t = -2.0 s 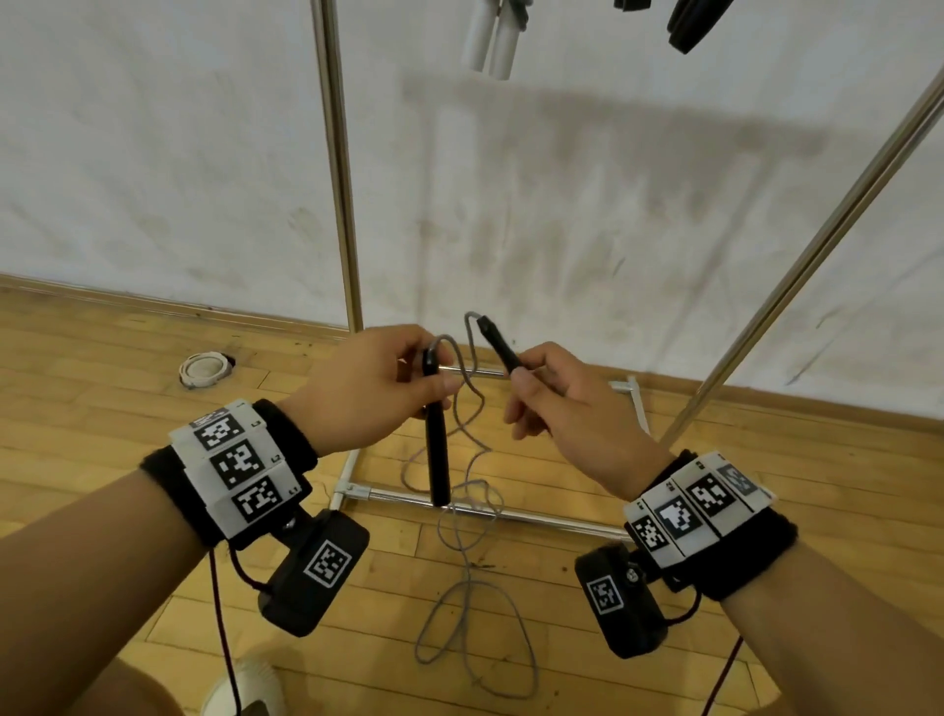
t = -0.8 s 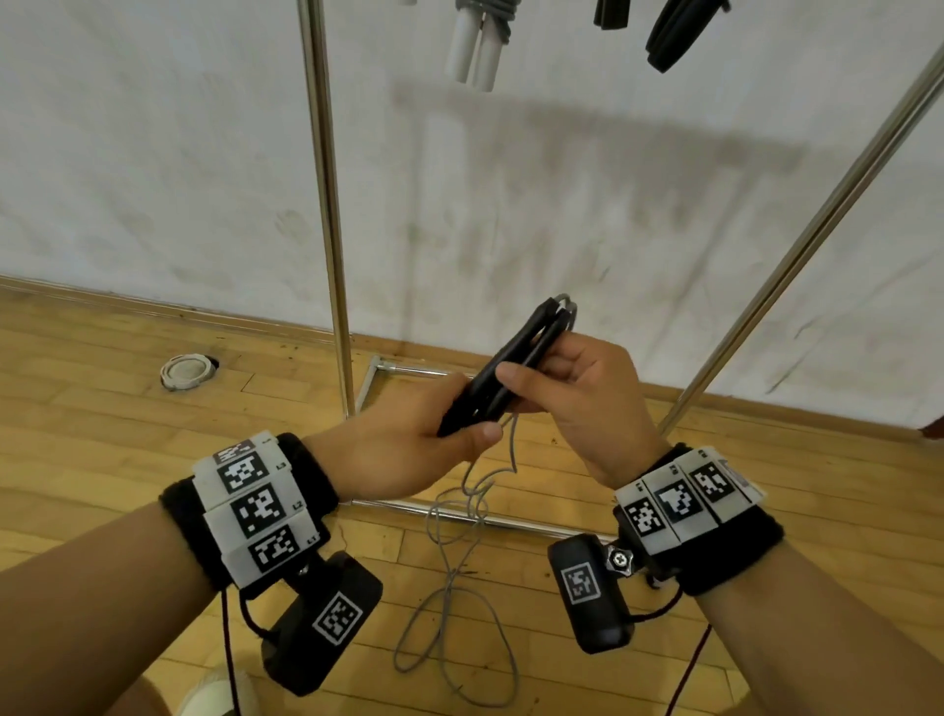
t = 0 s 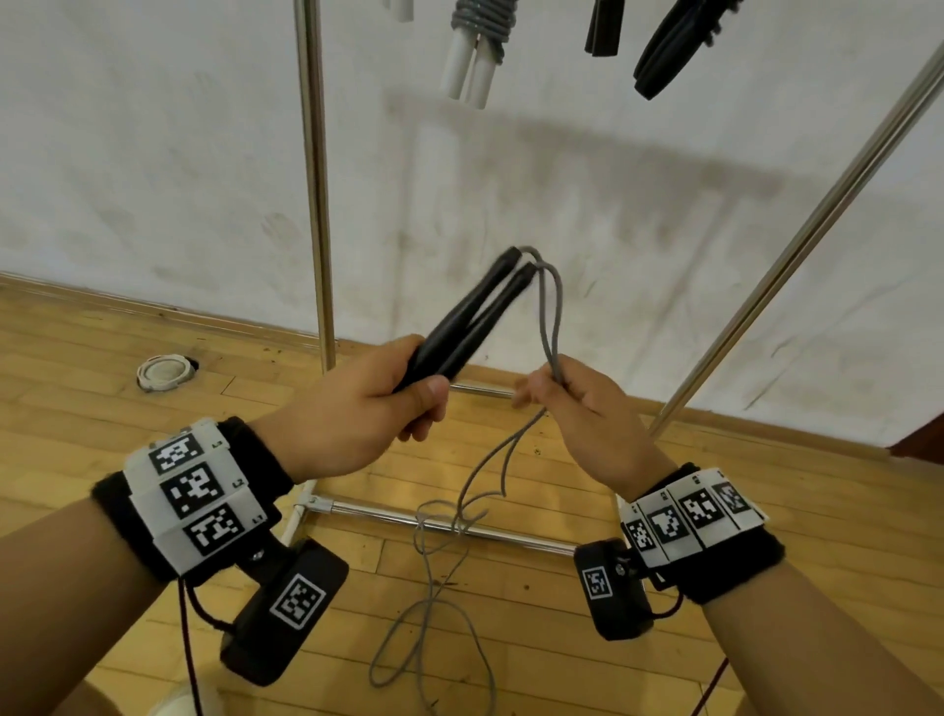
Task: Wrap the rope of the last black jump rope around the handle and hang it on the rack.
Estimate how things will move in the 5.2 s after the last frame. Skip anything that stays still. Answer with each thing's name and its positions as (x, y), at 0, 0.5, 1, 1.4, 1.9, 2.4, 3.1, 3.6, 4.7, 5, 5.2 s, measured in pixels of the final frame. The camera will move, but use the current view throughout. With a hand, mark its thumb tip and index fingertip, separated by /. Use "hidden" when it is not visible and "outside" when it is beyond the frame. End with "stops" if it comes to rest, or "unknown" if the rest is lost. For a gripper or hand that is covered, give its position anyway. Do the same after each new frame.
black-handled jump rope with gray cord: (460, 328) (403, 319) (463, 353) (467, 352) (458, 355) (475, 458) (448, 497) (431, 429) (478, 448) (486, 534) (474, 544)
left hand: (445, 380)/(449, 392) (398, 351)/(398, 366) (454, 412)/(463, 412) (459, 380)/(455, 413) (444, 390)/(439, 404) (450, 482)/(427, 496) (434, 511)/(408, 530) (413, 444)/(405, 458) (450, 475)/(444, 494) (448, 557)/(425, 568) (444, 557)/(420, 569)
right hand: (532, 377)/(523, 395) (519, 379)/(518, 393) (454, 417)/(454, 410) (444, 421)/(456, 427) (461, 448)/(468, 459) (483, 468)/(477, 469) (422, 451)/(461, 477) (437, 448)/(441, 450) (455, 492)/(468, 518) (473, 513)/(478, 522) (464, 503)/(495, 513)

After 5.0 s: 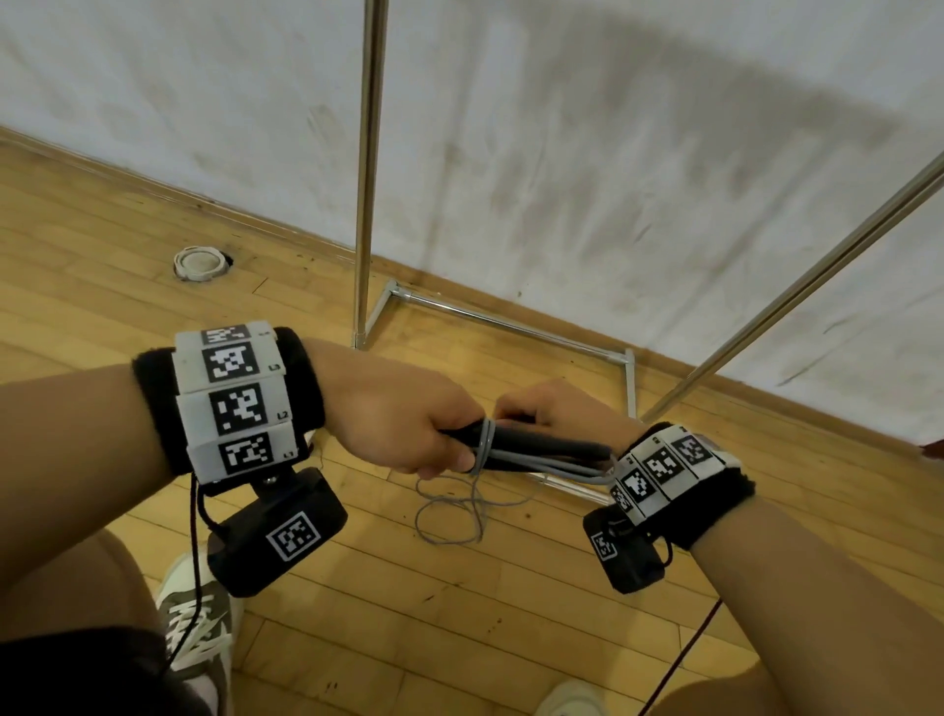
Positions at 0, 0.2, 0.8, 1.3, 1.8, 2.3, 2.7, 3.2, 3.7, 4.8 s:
black-handled jump rope with gray cord: (509, 446) (496, 453) (476, 377) (510, 298) (529, 313) (525, 418) (496, 436) (481, 370) (504, 324) (499, 445)
left hand: (472, 456)/(447, 465) (466, 458)/(441, 466) (452, 395)/(444, 401) (492, 324)/(481, 338) (503, 340)/(503, 353) (496, 432)/(479, 437) (466, 446)/(449, 447) (457, 390)/(450, 387) (485, 340)/(468, 353) (475, 458)/(460, 459)
right hand: (496, 427)/(501, 436) (490, 414)/(520, 429) (495, 364)/(489, 393) (515, 354)/(504, 333) (525, 371)/(506, 363) (533, 414)/(525, 424) (493, 398)/(517, 413) (505, 359)/(494, 380) (516, 365)/(505, 355) (499, 407)/(528, 418)

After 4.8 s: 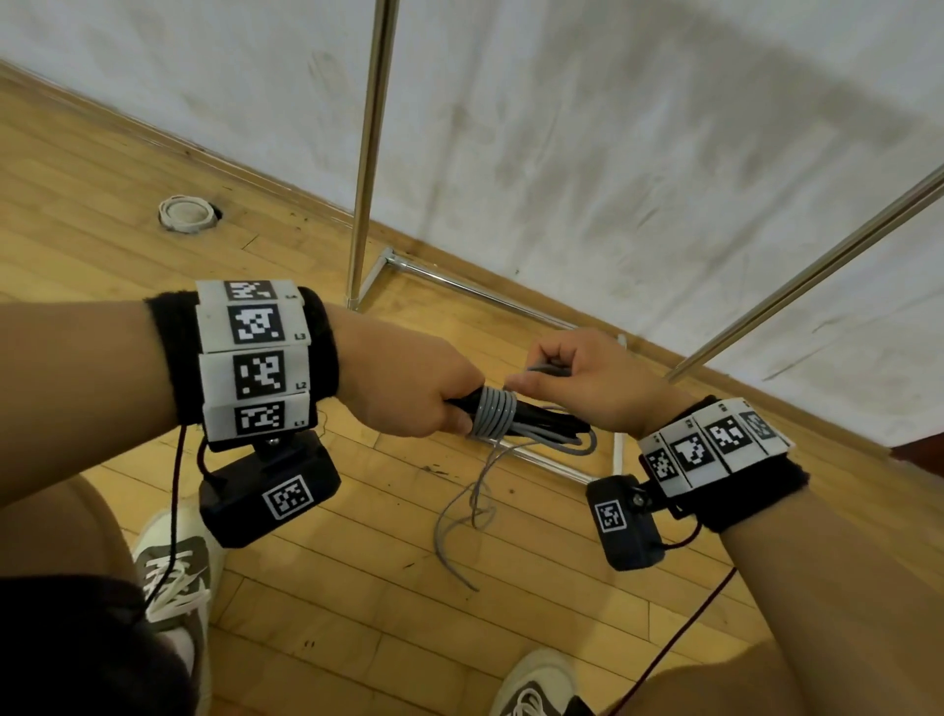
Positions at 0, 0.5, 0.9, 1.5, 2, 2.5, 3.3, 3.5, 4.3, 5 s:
black-handled jump rope with gray cord: (499, 413) (496, 343) (527, 289) (529, 336) (505, 427) (502, 348) (537, 347) (529, 387) (499, 393) (532, 333)
left hand: (473, 425)/(459, 424) (472, 357)/(460, 358) (508, 307)/(500, 320) (501, 349)/(501, 359) (478, 439)/(464, 440) (480, 363)/(465, 362) (506, 363)/(499, 374) (494, 398)/(482, 405) (468, 405)/(458, 402) (501, 348)/(493, 356)
right hand: (500, 375)/(529, 388) (526, 341)/(523, 354) (546, 326)/(540, 344) (537, 362)/(535, 391) (518, 396)/(544, 402) (557, 346)/(545, 361) (554, 386)/(542, 388) (558, 409)/(552, 412) (544, 361)/(549, 394) (561, 366)/(546, 396)

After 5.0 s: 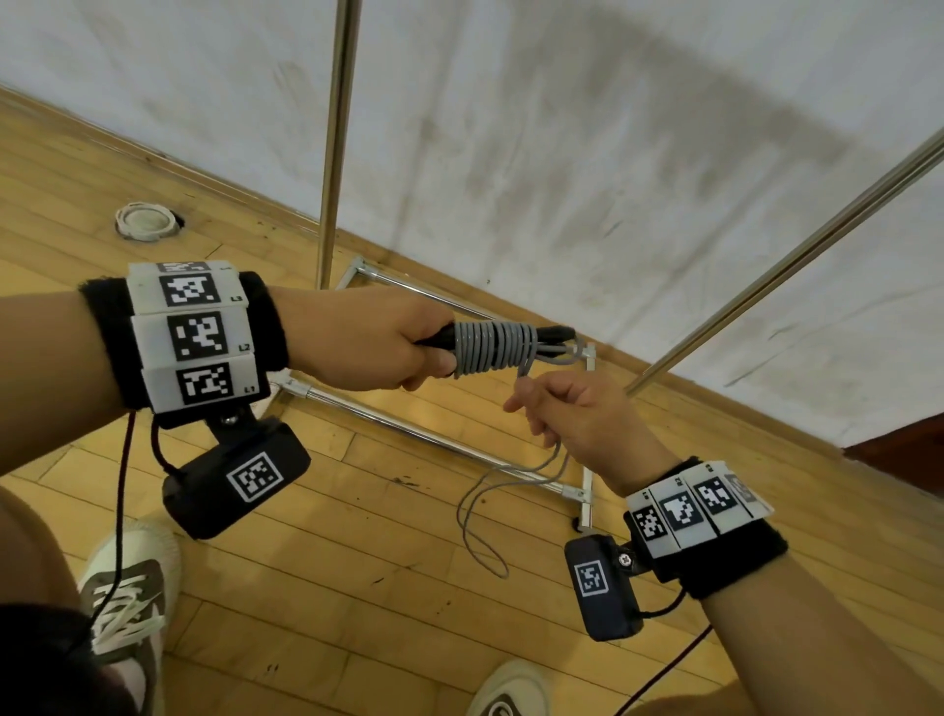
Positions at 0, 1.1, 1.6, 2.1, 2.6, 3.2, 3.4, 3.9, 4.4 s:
black-handled jump rope with gray cord: (490, 345) (460, 398) (478, 328) (486, 337) (487, 405) (467, 417) (464, 399) (474, 316) (527, 273)
left hand: (458, 361)/(451, 369) (425, 408)/(408, 406) (441, 348)/(430, 353) (444, 359)/(442, 370) (435, 418)/(431, 428) (426, 425)/(412, 424) (424, 409)/(413, 404) (441, 335)/(430, 342) (484, 299)/(479, 318)
right hand: (519, 378)/(505, 408) (527, 347)/(522, 399) (522, 365)/(508, 354) (510, 377)/(490, 382) (505, 422)/(492, 420) (509, 368)/(511, 398) (508, 370)/(508, 391) (513, 333)/(502, 354) (556, 307)/(537, 308)

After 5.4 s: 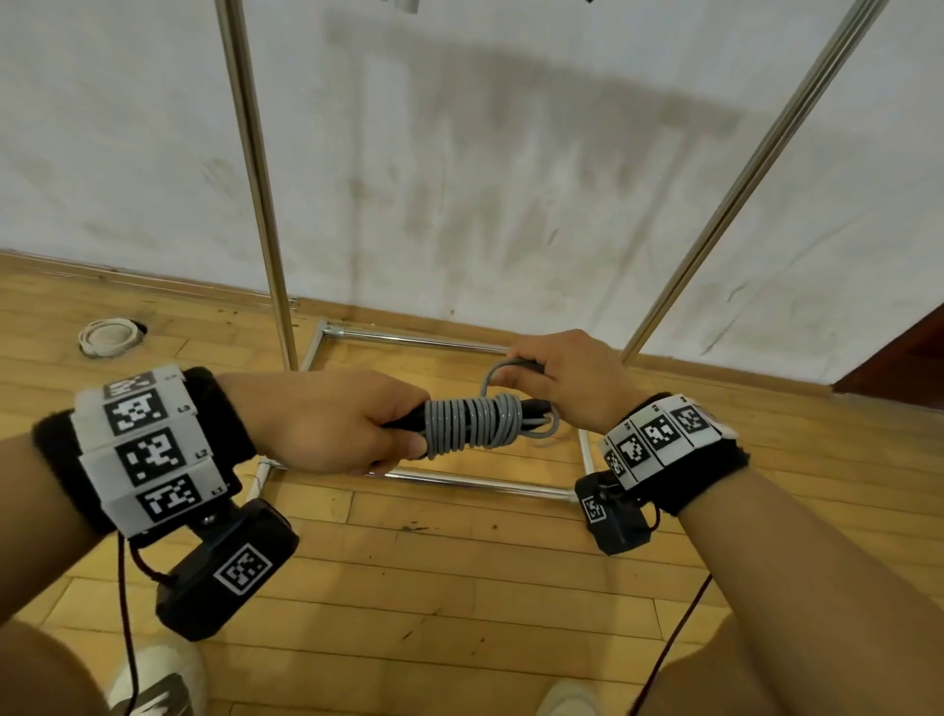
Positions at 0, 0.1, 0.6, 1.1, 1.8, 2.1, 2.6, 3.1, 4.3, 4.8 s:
black-handled jump rope with gray cord: (469, 422) (460, 427) (438, 345) (448, 342) (466, 449) (447, 439) (433, 337) (439, 324) (406, 376) (406, 375)
left hand: (430, 443)/(414, 451) (423, 444)/(402, 452) (412, 373)/(405, 383) (419, 372)/(416, 387) (425, 466)/(409, 478) (416, 455)/(397, 463) (413, 363)/(410, 378) (421, 354)/(421, 369) (441, 386)/(413, 390) (441, 385)/(403, 390)
right hand: (487, 368)/(507, 380) (482, 371)/(501, 383) (475, 360)/(461, 367) (472, 366)/(464, 400) (466, 425)/(482, 416) (456, 391)/(464, 402) (461, 363)/(457, 353) (456, 361)/(434, 369) (406, 429)/(397, 403) (465, 369)/(466, 364)

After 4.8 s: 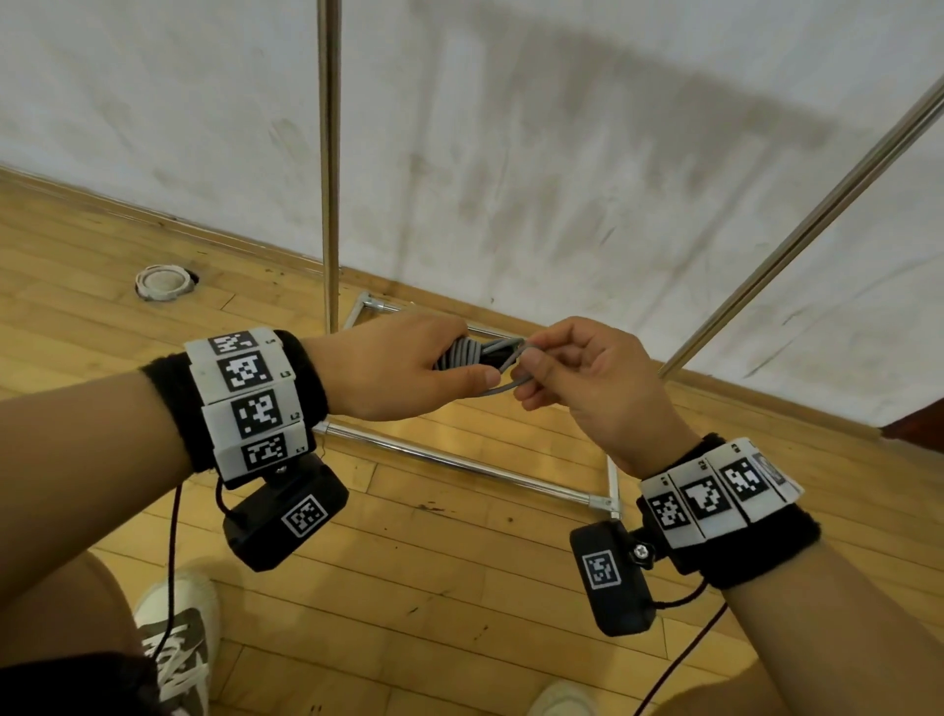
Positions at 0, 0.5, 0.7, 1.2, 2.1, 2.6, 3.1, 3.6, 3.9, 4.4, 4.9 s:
black-handled jump rope with gray cord: (465, 354) (463, 377) (469, 370) (471, 362) (469, 370) (451, 370) (453, 351) (429, 394) (441, 378) (471, 420) (472, 371)
left hand: (503, 368)/(458, 369) (495, 396)/(461, 371) (511, 392)/(464, 376) (505, 373)/(461, 383) (508, 400)/(474, 352) (486, 365)/(479, 367) (492, 332)/(481, 357) (473, 322)/(478, 356) (486, 337)/(475, 357) (485, 362)/(503, 358) (538, 296)/(544, 298)
right hand: (524, 357)/(525, 352) (500, 380)/(508, 370) (499, 371)/(523, 370) (514, 365)/(514, 350) (525, 339)/(521, 347) (532, 337)/(533, 339) (547, 336)/(544, 330) (561, 319)/(557, 318) (562, 322)/(558, 322) (548, 327)/(545, 319) (539, 329)/(551, 308)

